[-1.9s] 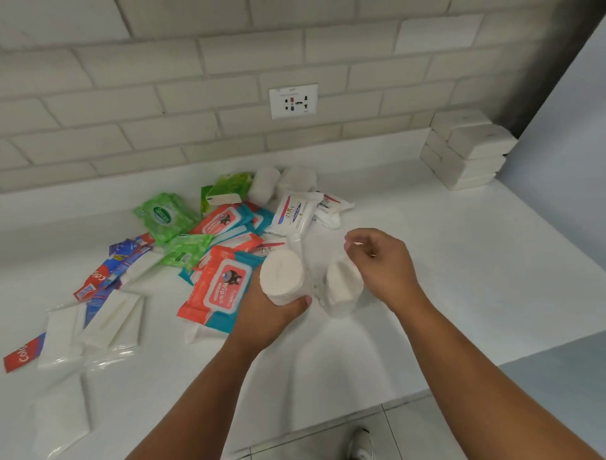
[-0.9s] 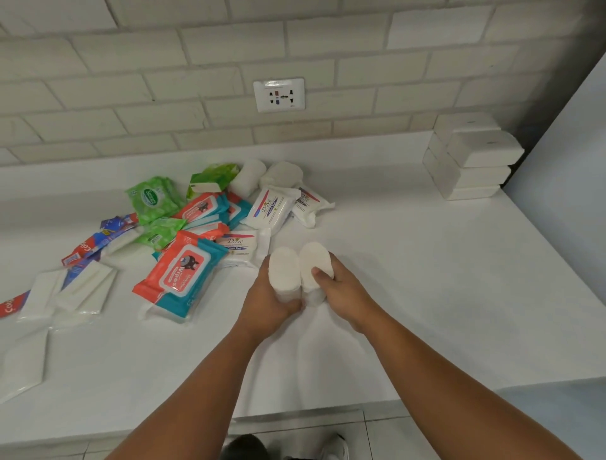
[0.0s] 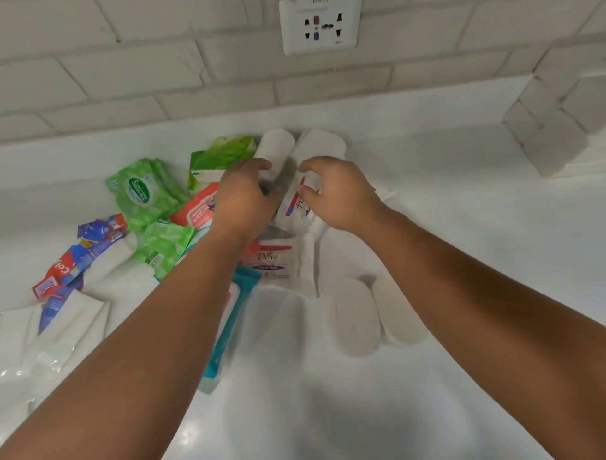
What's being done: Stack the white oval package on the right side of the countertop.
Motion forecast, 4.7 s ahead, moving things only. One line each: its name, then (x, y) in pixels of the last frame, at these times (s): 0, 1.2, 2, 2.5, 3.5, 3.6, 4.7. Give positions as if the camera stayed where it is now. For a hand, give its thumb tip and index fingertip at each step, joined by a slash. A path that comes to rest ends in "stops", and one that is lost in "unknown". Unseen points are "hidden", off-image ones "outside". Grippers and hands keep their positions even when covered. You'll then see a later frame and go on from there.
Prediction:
white oval tissue roll: (274, 154) (266, 149) (464, 375) (430, 401) (418, 374) stops
left hand: (277, 186)/(266, 167) (262, 157)/(243, 132) (431, 377)/(432, 347) (469, 453)/(459, 407) (403, 353)/(377, 319) (385, 319)/(368, 290) (318, 155)/(302, 160)
right hand: (304, 187)/(300, 169) (275, 156)/(280, 138) (556, 426)/(479, 310) (450, 413)/(432, 358) (452, 336)/(449, 294) (434, 318)/(431, 280) (332, 157)/(339, 142)

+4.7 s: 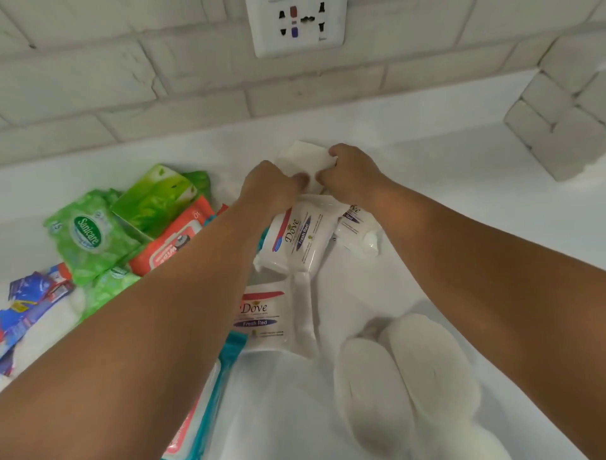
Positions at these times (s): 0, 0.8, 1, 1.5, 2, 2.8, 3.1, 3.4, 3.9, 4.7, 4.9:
white oval tissue roll: (378, 400) (378, 400) (378, 400) (378, 400) (378, 400) (378, 400) (377, 392) (390, 372) (474, 300) (511, 171) (503, 144)
white oval tissue roll: (438, 373) (438, 373) (438, 373) (438, 373) (438, 373) (438, 373) (442, 375) (447, 361) (531, 298) (559, 161) (548, 136)
white oval tissue roll: (471, 445) (471, 445) (471, 445) (471, 445) outside outside outside outside (545, 389) (582, 225) (568, 195)
white oval tissue roll: (305, 161) (365, 224) (416, 318) outside outside outside outside outside (504, 399) (553, 230) (542, 200)
left hand: (305, 175)/(287, 180) (340, 203)/(308, 158) (432, 348)/(349, 244) outside outside outside/(319, 429) outside/(345, 395) (405, 429)/(395, 402) (485, 346)/(488, 309) (541, 197)/(527, 167) (535, 165)/(505, 145)
right hand: (321, 176)/(328, 156) (368, 177)/(364, 155) (426, 262)/(432, 248) outside/(517, 396) outside/(496, 406) outside/(480, 410) (479, 459)/(482, 364) (460, 440)/(468, 363) (537, 362)/(549, 308) (575, 200)/(568, 166) (561, 168)/(555, 138)

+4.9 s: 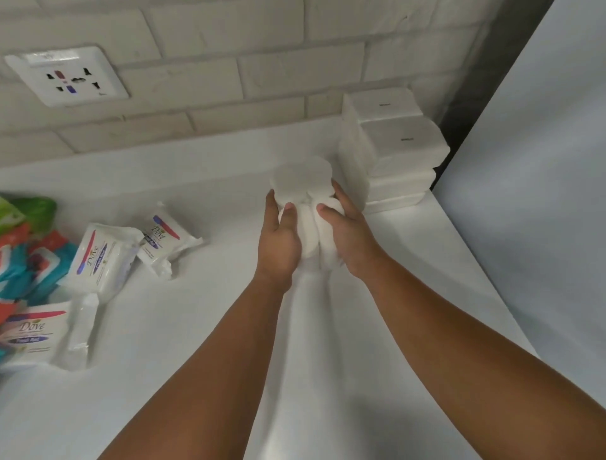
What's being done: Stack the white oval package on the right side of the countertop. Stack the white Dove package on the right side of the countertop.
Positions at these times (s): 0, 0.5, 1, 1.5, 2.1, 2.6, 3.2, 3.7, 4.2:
white oval tissue roll: (289, 182) (285, 151) (283, 147) (282, 153) stops
white oval tissue roll: (317, 177) (312, 145) stops
white oval tissue roll: (328, 228) (322, 191) stops
white oval tissue roll: (306, 232) (301, 193) (298, 189) (293, 193) stops
white Dove package: (43, 335) (43, 335) (43, 335) (43, 335) (43, 335) (40, 327) (12, 338) (108, 375) (111, 406)
left hand: (289, 203)/(280, 184) (285, 168)/(282, 153) (284, 161)/(285, 150) (273, 155)/(254, 149) (114, 248)/(112, 229) (36, 351)/(48, 328) (15, 348)/(5, 307) (119, 352)/(122, 329) (114, 302)/(107, 279)
right hand: (317, 206)/(325, 179) (312, 170)/(315, 152) (311, 164)/(314, 143) (312, 159)/(322, 130) (163, 253)/(155, 230) (70, 334)/(90, 304) (78, 326)/(82, 334) (155, 352)/(173, 336) (154, 305)/(182, 268)

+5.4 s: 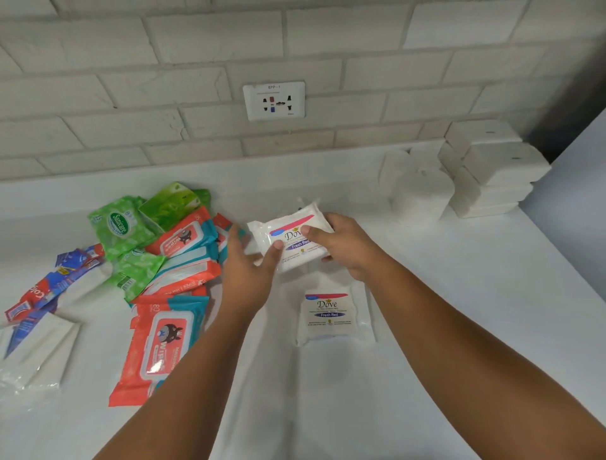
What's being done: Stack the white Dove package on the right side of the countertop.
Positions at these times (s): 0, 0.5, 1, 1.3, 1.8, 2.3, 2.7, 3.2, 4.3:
white Dove package: (293, 237) (329, 298) (332, 312) stops
white Dove package: (311, 225) (311, 225) (311, 225) (307, 224) (310, 225) (312, 228) (328, 279) (328, 292) (334, 301)
left hand: (279, 241)/(245, 226) (311, 285)/(306, 300) (298, 265)/(287, 260) (296, 225)/(284, 213) (301, 215)/(288, 218) (298, 218)/(285, 220) (312, 268)/(297, 269) (313, 282)/(298, 277) (187, 350)/(130, 304)
right hand: (303, 225)/(304, 223) (344, 282)/(353, 301) (343, 262)/(358, 254) (321, 232)/(331, 240) (314, 227)/(317, 232) (326, 223)/(327, 222) (339, 269)/(358, 291) (345, 283)/(367, 299) (198, 336)/(198, 328)

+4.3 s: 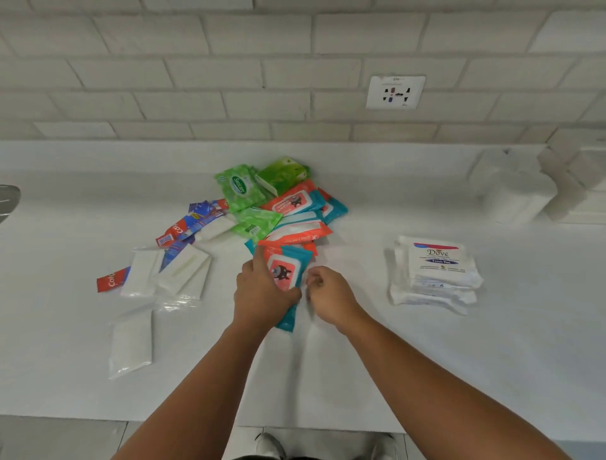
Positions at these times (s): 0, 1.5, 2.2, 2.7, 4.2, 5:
white Dove package: (431, 299) (431, 299) (431, 299) (431, 299) (439, 309) (461, 286)
white Dove package: (433, 286) (433, 286) (433, 286) (433, 286) (439, 296) (462, 274)
white Dove package: (438, 264) (438, 264) (438, 264) (438, 264) (452, 289) (472, 261)
white Dove package: hidden (304, 313) (424, 238) (439, 246) (451, 255) (466, 230)
red and blue Wipes package: (282, 280) (221, 283) stops
left hand: (303, 288)/(260, 244) (296, 294)/(294, 290) (402, 228)/(414, 235) (423, 236)/(423, 249) (438, 235)/(451, 248) (463, 227)/(471, 229)
right hand: (312, 279)/(308, 275) (308, 341)/(330, 311) (448, 231)/(442, 230) (458, 235)/(463, 251) (467, 266)/(451, 261) (484, 234)/(470, 227)

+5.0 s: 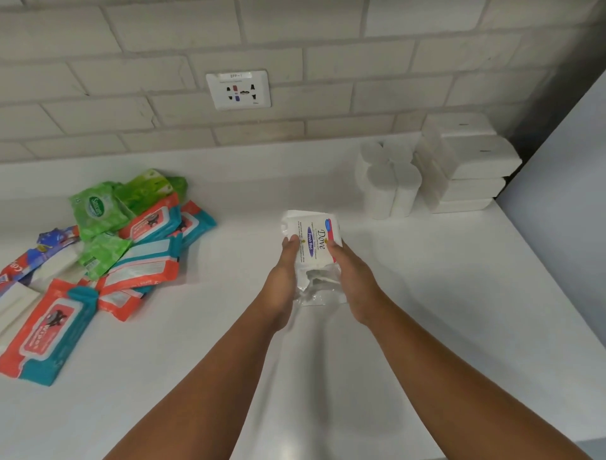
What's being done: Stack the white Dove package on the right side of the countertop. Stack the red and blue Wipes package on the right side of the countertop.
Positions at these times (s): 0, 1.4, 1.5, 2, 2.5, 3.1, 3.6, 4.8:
white Dove package: (320, 298) (324, 204) stops
white Dove package: (319, 285) (323, 190) stops
white Dove package: (317, 273) (323, 176) stops
white Dove package: (313, 239) (320, 151) stops
red and blue Wipes package: (141, 265) (141, 265) (141, 265) (141, 265) (141, 265) (154, 262) (139, 251) (231, 313)
left hand: (299, 239)/(318, 237) (309, 153)/(326, 156) (309, 151)/(323, 154) (306, 138)/(307, 154) (222, 193)/(224, 186) (140, 288)/(137, 257) (123, 264)/(126, 243) (203, 303)/(201, 301)
right hand: (326, 243)/(315, 236) (331, 155)/(322, 160) (330, 154)/(321, 159) (328, 143)/(337, 134) (264, 194)/(263, 179) (161, 255)/(191, 248) (127, 238)/(152, 229) (241, 296)/(251, 284)

